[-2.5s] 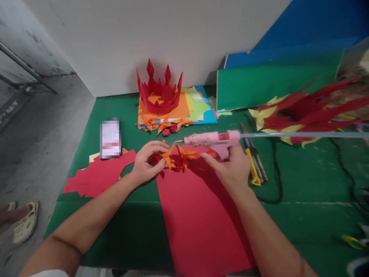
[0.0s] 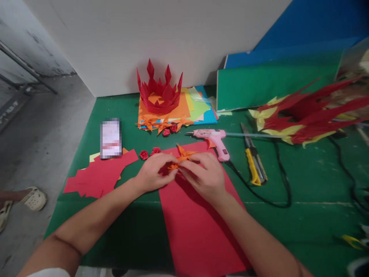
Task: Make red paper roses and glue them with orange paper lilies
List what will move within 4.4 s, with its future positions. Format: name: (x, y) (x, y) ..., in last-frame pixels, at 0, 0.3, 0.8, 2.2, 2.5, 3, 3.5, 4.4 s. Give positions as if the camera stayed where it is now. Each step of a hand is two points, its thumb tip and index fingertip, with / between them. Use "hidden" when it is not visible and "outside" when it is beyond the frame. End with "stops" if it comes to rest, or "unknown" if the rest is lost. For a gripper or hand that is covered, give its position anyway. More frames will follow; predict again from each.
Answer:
left hand: (176, 169)/(179, 164) (176, 171)/(180, 165) (177, 173)/(180, 163) (176, 170)/(179, 164) (175, 170)/(176, 165) stops
right hand: (182, 166)/(179, 164) (182, 165)/(179, 166) (181, 165)/(179, 167) (185, 163)/(182, 164) (183, 164)/(179, 166) (182, 165)/(179, 167) (178, 179)/(187, 162) (180, 171)/(177, 167)

